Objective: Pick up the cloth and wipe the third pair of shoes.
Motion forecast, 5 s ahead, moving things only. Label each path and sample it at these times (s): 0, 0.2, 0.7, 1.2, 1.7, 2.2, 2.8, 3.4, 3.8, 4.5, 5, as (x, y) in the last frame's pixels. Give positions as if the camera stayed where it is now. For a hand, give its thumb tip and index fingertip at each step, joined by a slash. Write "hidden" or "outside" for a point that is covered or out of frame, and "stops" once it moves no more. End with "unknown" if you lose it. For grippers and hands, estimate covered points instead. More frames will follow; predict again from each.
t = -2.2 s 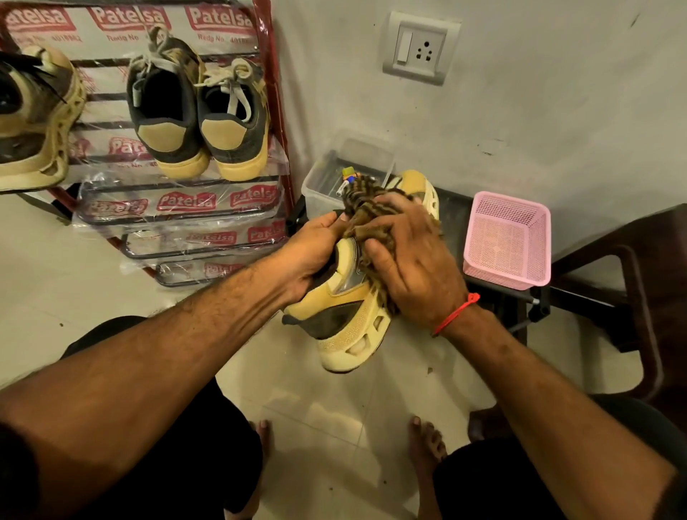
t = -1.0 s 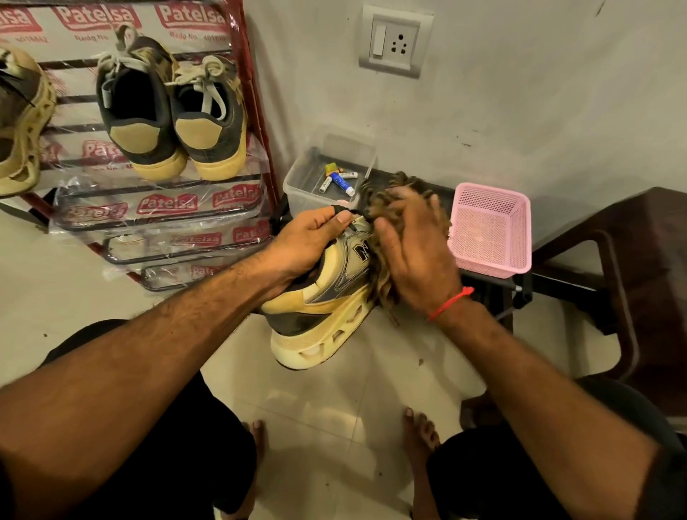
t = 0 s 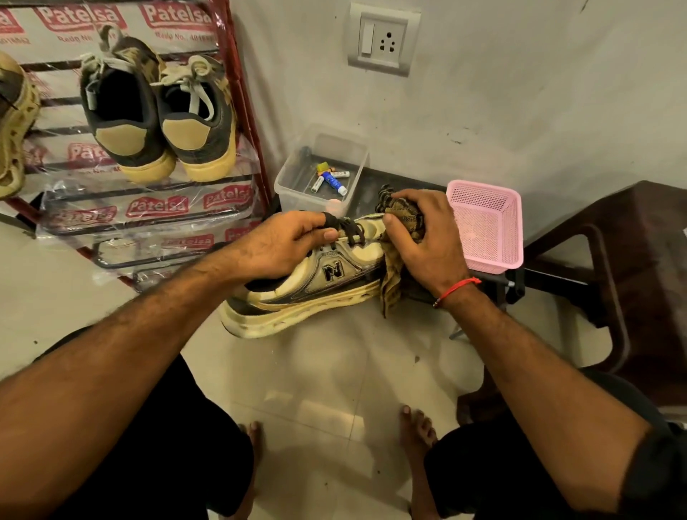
yellow and grey sneaker with black laces: (327, 273) (311, 240) (282, 221) (309, 219) (307, 222) (318, 242) (327, 230) (334, 242) (335, 259) (325, 266) (315, 286)
brown checked cloth: (397, 236) (374, 243) (325, 242) (291, 270) (300, 281) (374, 279) (321, 279) (275, 262) (406, 225) (412, 251) (404, 277)
left hand: (332, 231)/(337, 244) (303, 210)/(300, 211) (288, 173)/(279, 186) (298, 174)/(306, 190) (300, 174)/(310, 180) (297, 167)/(308, 171) (312, 191)/(315, 193) (326, 196)/(318, 213) (326, 202)/(330, 214) (328, 212)/(326, 221) (344, 238)/(341, 242)
right hand: (387, 218)/(394, 201) (368, 231)/(374, 214) (312, 274)/(311, 236) (308, 299)/(292, 272) (314, 303)/(301, 295) (369, 222)/(355, 214) (332, 267)/(319, 249) (287, 307)/(268, 288) (400, 195)/(392, 182) (412, 203)/(402, 192) (367, 254)/(373, 233)

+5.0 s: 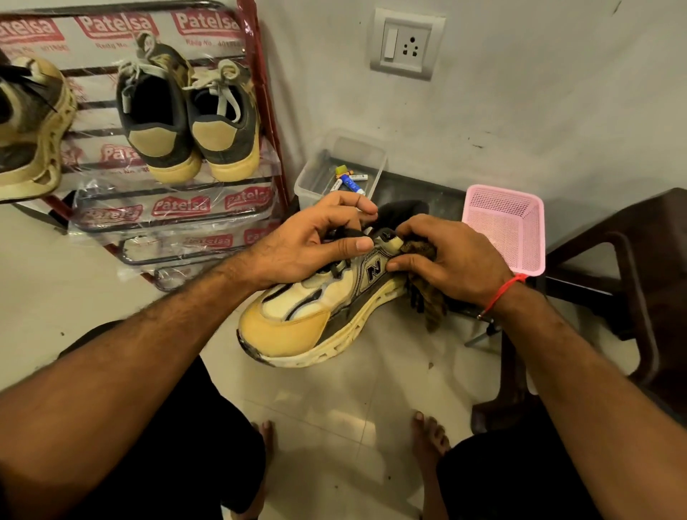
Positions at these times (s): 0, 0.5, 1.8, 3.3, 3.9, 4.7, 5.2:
yellow and grey sneaker with black laces: (335, 287) (347, 263) (335, 237) (383, 296) (361, 272) (329, 243) (325, 249)
brown checked cloth: (424, 281) (395, 280) (395, 242) (389, 272) (379, 241) (336, 274) (360, 268)
left hand: (366, 240)/(362, 245) (379, 233)/(358, 212) (318, 173)/(314, 212) (382, 224)/(387, 226) (355, 192)/(367, 218) (314, 168)/(321, 200) (322, 167)/(332, 200)
right hand: (387, 257)/(393, 236) (376, 237)/(384, 224) (417, 217)/(406, 185) (398, 197)/(398, 225) (384, 205)/(389, 182) (327, 272)/(316, 255) (371, 233)/(357, 230)

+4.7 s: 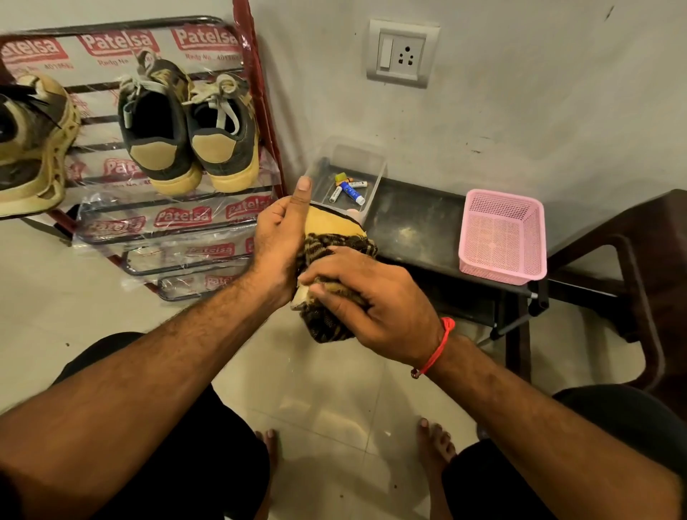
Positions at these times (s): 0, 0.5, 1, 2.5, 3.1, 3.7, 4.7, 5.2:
yellow and grey sneaker with black laces: (327, 252) (324, 259) (345, 281) (318, 249) (332, 264) (369, 247) (364, 226) (366, 233)
brown checked cloth: (335, 284) (359, 278) (377, 267) (376, 259) (405, 277) (418, 270) (387, 259) (380, 253)
left hand: (311, 179)/(319, 210) (319, 178)/(330, 210) (346, 192)/(367, 223) (267, 144)/(302, 185) (298, 156)/(320, 190) (368, 254)/(347, 224) (333, 209)/(322, 203) (347, 225)/(331, 220)
right hand: (325, 283)/(314, 266) (368, 243)/(354, 240) (374, 227)/(371, 211) (380, 242)/(369, 221) (386, 238)/(392, 233) (397, 221)/(408, 215) (409, 225)/(404, 201) (384, 239)/(376, 214)

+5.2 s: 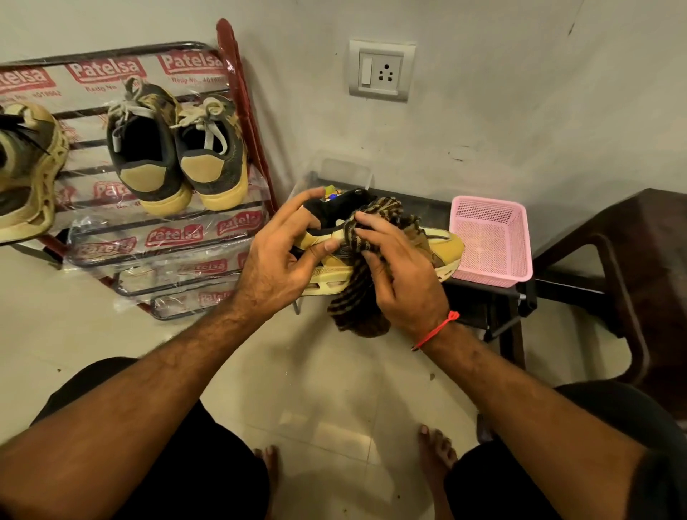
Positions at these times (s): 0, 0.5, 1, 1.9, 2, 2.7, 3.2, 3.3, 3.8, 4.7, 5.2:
yellow and grey sneaker with black laces: (354, 244) (368, 251) (345, 270) (312, 271) (315, 271) (306, 272) (314, 310) (321, 304) (346, 322) (342, 300) (299, 296)
brown checked cloth: (368, 263) (422, 281) (388, 321) (324, 345) (327, 366) (380, 251) (403, 299) (397, 303) (402, 322) (401, 285) (347, 344)
left hand: (335, 238)/(319, 233) (335, 247)/(323, 236) (324, 242)/(321, 221) (295, 200)/(299, 202) (295, 200)/(299, 210) (274, 185)/(290, 195) (320, 222)/(318, 238) (327, 235)/(323, 244) (331, 301)/(341, 280) (341, 270)/(317, 253) (295, 264)/(292, 269)
right hand: (371, 249)/(363, 226) (419, 232)/(406, 198) (366, 264)/(367, 259) (328, 297)/(310, 275) (319, 314)/(298, 299) (367, 253)/(357, 231) (370, 275)/(364, 260) (371, 265)/(366, 255) (368, 289)/(355, 283) (356, 265)/(352, 238) (292, 304)/(302, 237)

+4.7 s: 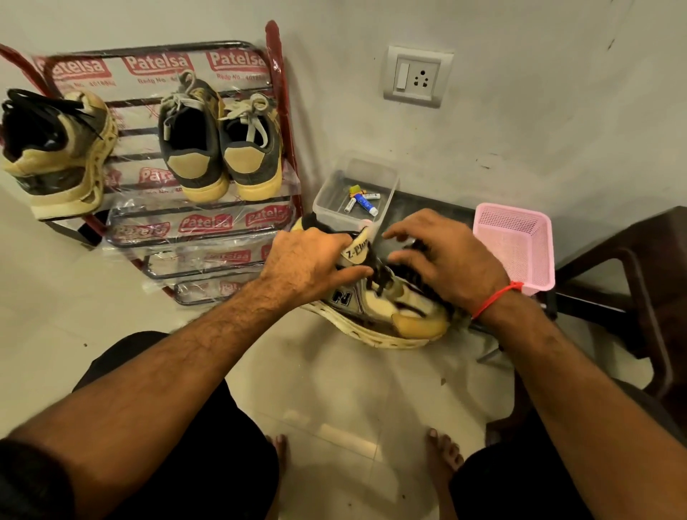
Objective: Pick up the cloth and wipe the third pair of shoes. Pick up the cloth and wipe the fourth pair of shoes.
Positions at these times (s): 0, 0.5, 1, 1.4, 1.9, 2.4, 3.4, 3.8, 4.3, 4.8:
yellow and grey sneaker with black laces: (370, 292) (333, 284) (324, 283) (279, 254) (93, 191) (108, 128) (127, 145) stops
yellow and grey sneaker with black laces: (61, 153) (61, 153) (61, 153) (61, 153) (61, 153) (61, 153) (69, 161) outside (241, 269) (385, 308)
brown checked cloth: (429, 281) (373, 334) (388, 307) (357, 261) (232, 210) (218, 195) (203, 211) (195, 212) (324, 227) (399, 277)
left hand: (371, 263)/(347, 246) (328, 254)/(324, 259) (334, 292)/(341, 234) (266, 243)/(252, 195) (73, 172)/(47, 145) (123, 120)/(93, 90) (59, 135)/(43, 155) outside (211, 202)/(222, 245) (377, 252)/(395, 263)
right hand: (387, 259)/(384, 233) (323, 292)/(335, 230) (346, 264)/(344, 227) (351, 186)/(357, 175) (237, 180)/(249, 149) (227, 185)/(234, 148) (207, 196)/(222, 161) (207, 194)/(223, 151) (349, 194)/(362, 121) (403, 281)/(398, 240)

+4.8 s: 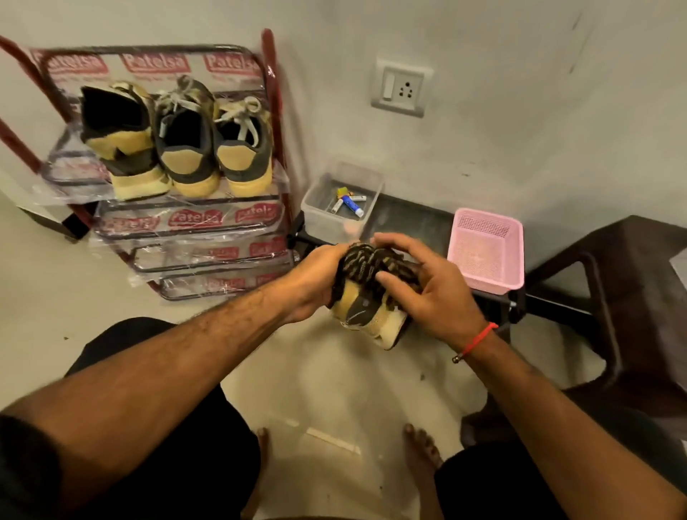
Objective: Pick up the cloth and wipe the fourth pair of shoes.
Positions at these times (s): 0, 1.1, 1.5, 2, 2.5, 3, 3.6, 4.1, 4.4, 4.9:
yellow and grey sneaker with black laces: (367, 302) (366, 293) (361, 294) (351, 297) (361, 293) (352, 283) (352, 287) (370, 287) (370, 282) (345, 253)
brown checked cloth: (378, 268) (396, 267) (398, 277) (375, 275) (392, 279) (377, 265) (376, 244) (410, 231) (414, 235) (341, 259)
left hand: (360, 246)/(376, 257) (362, 240)/(370, 266) (360, 238)/(361, 266) (357, 239)/(359, 263) (360, 250)/(368, 264) (356, 245)/(369, 251) (364, 244)/(376, 241) (399, 311)/(389, 274) (398, 301)/(387, 263) (330, 197)/(328, 199)
right hand: (381, 272)/(378, 234) (399, 264)/(382, 263) (400, 265)/(384, 265) (366, 298)/(354, 296) (384, 255)/(377, 238) (366, 279)/(363, 256) (377, 247)/(380, 228) (402, 226)/(405, 210) (411, 216)/(415, 197) (337, 283)/(334, 250)

